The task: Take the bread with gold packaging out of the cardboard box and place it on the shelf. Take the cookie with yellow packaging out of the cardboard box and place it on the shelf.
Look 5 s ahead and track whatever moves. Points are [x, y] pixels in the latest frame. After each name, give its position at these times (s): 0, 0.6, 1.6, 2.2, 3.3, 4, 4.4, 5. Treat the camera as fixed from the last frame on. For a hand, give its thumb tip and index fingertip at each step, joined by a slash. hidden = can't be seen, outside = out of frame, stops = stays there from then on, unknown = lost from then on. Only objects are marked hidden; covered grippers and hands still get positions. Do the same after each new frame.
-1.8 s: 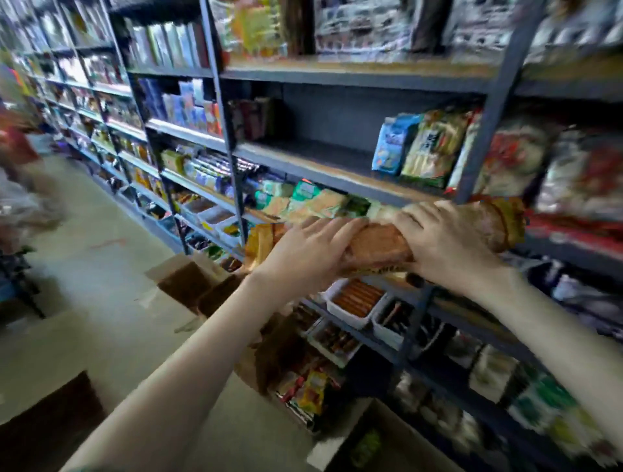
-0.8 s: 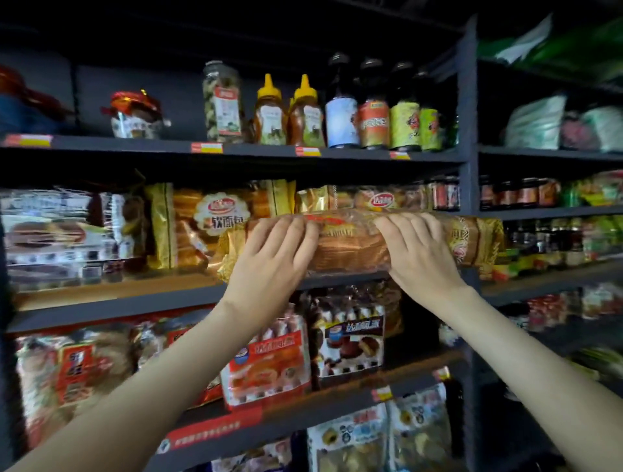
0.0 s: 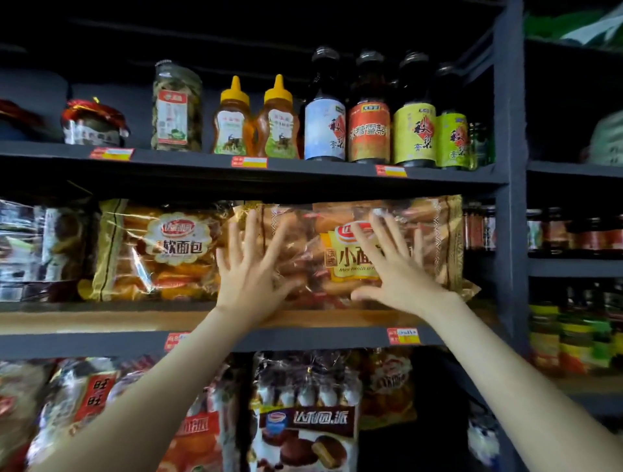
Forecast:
gold bag of bread rolls: [346, 255] [353, 255] [370, 259] hidden hidden hidden hidden hidden
left hand: [303, 279]/[280, 219] [307, 273]/[268, 209] [325, 291]/[320, 243] outside unknown
right hand: [350, 290]/[355, 221] [417, 294]/[424, 231] [399, 284]/[413, 234] outside unknown

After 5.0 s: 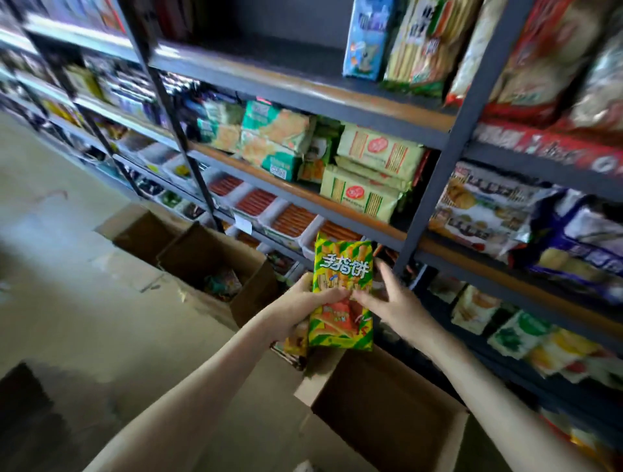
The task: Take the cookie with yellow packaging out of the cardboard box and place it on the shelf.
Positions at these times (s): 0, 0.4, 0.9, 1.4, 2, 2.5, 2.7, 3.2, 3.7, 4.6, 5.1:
green and yellow striped cookie bag: [342, 292] [306, 191] [259, 92] [275, 9] [337, 19] [346, 14] outside stops
yellow and orange striped cookie bag: [297, 339] [297, 339] hidden hidden hidden hidden hidden hidden [291, 325] [227, 199] [208, 22]
left hand: [353, 294]/[338, 280] [297, 203]/[298, 185] [260, 98]/[265, 94] [226, 40]/[229, 8] [261, 63]/[271, 41] [268, 69]/[280, 55] [261, 48]/[269, 40] [211, 239]/[217, 239] [239, 348]/[246, 340] [227, 217]/[228, 212] [213, 55]/[204, 44]
right hand: [351, 286]/[364, 253] [310, 191]/[335, 151] [237, 124]/[270, 58] [260, 31]/outside [320, 41]/[346, 5] [331, 51]/outside [304, 33]/outside [256, 251]/[259, 241] [275, 335]/[300, 331] [229, 221]/[249, 191] [219, 64]/[239, 12]

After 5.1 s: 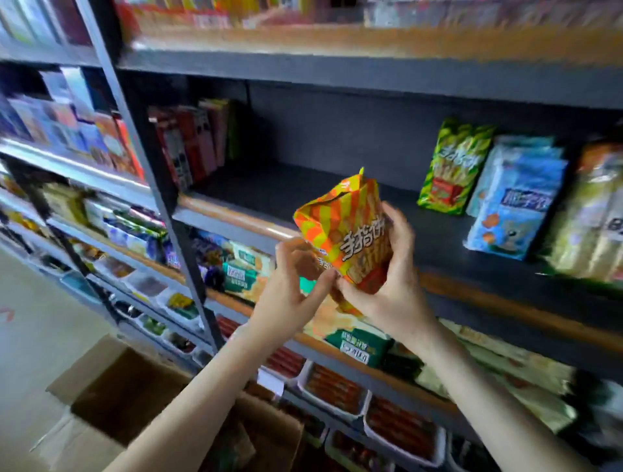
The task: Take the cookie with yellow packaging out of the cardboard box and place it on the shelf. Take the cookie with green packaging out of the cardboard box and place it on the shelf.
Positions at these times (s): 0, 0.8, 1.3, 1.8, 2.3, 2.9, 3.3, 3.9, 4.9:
yellow and orange striped cookie bag: [350, 238] [445, 186] [448, 177] [435, 193] stops
green-edged cookie pack: outside outside outside outside outside outside outside [264, 368] [379, 169]
left hand: [334, 268]/[311, 246] [421, 201]/[421, 175] [419, 210]/[431, 161] [385, 330]/[387, 308] outside outside outside [246, 365]/[239, 356] [298, 186]/[307, 170]
right hand: [338, 277]/[379, 206] [432, 226]/[456, 165] [434, 221]/[446, 175] [401, 341]/[394, 307] outside outside outside [253, 432]/[265, 336] [376, 174]/[366, 144]

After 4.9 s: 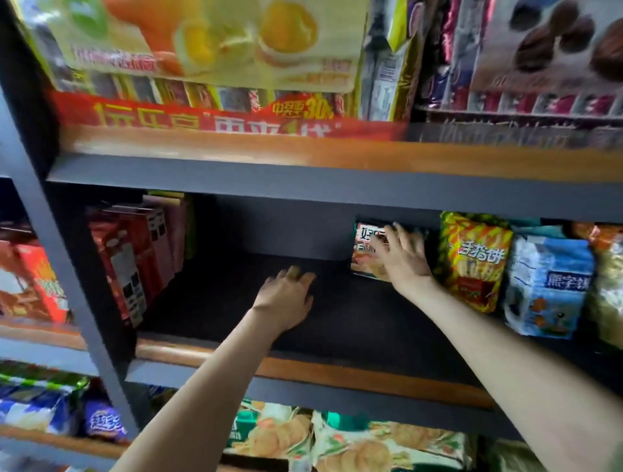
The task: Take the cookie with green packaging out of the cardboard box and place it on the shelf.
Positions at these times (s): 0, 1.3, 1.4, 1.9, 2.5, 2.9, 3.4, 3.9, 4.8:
left hand: [311, 291]/[313, 267] outside outside outside outside outside outside outside outside
right hand: [390, 261]/[371, 229] outside outside outside outside outside outside outside outside

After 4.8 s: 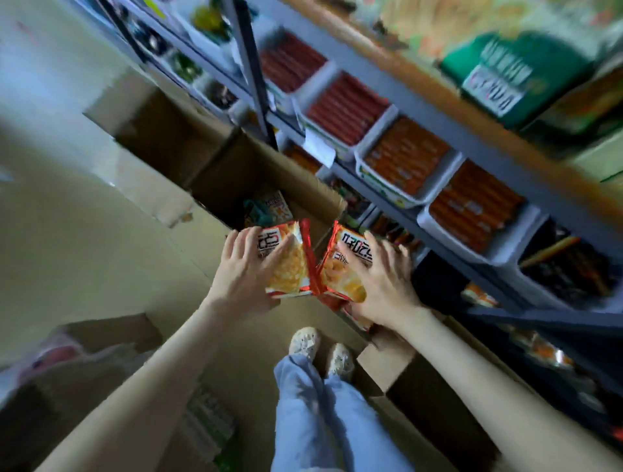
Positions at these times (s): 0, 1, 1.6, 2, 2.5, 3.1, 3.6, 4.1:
red-edged cookie pack: [282, 260] hidden hidden outside outside hidden hidden hidden
red-edged cookie pack: [350, 265] hidden outside outside hidden hidden hidden hidden

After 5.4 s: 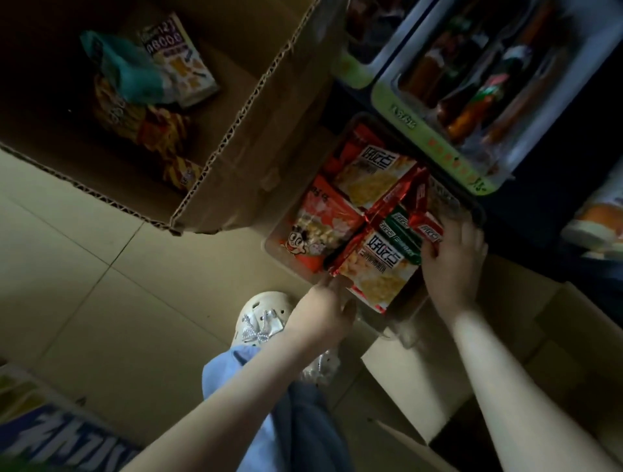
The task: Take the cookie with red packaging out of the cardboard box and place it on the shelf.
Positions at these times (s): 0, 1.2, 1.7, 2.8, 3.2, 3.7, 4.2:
red-edged cookie pack: [440, 214] [285, 255] outside hidden hidden hidden hidden
red-edged cookie pack: [375, 177] [373, 179] outside hidden hidden hidden hidden
left hand: [350, 297]/[349, 277] [280, 263]/[262, 253] [199, 448]/[172, 353] unknown
right hand: [427, 244]/[441, 219] [366, 206]/[395, 205] outside unknown

